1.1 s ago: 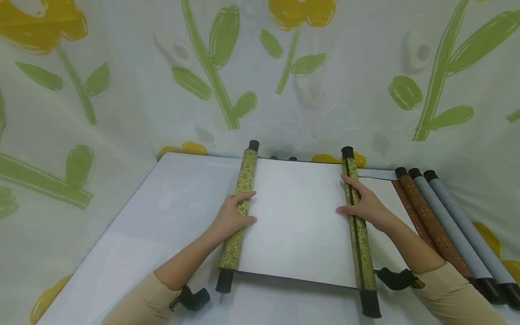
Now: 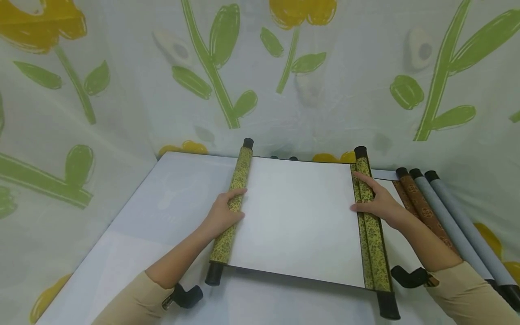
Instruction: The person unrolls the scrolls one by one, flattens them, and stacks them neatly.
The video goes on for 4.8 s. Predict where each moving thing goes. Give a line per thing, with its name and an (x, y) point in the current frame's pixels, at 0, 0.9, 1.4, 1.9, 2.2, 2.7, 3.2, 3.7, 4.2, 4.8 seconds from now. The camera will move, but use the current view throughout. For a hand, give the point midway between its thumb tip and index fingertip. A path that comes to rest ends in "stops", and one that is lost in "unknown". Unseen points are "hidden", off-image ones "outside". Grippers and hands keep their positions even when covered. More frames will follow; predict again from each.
left hand: (242, 203) (239, 202) (232, 203) (236, 206) (231, 205) (233, 205) (227, 199) (224, 197) stops
right hand: (352, 190) (360, 189) (364, 190) (369, 193) (370, 193) (375, 192) (377, 189) (377, 191) (380, 191) (390, 193)

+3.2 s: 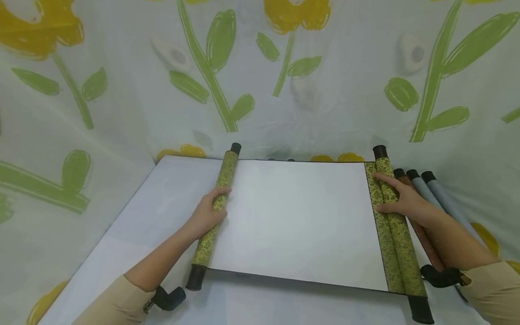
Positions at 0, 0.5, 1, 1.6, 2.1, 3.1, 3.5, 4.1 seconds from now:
green-gold patterned scroll: (299, 221) (297, 221) (297, 222) (303, 222) (312, 223) (324, 215) (323, 216) hidden
left hand: (225, 201) (221, 199) (218, 200) (220, 203) (218, 200) (237, 195) (239, 198) unknown
right hand: (374, 189) (374, 191) (378, 192) (388, 194) (400, 197) (402, 187) (400, 192) unknown

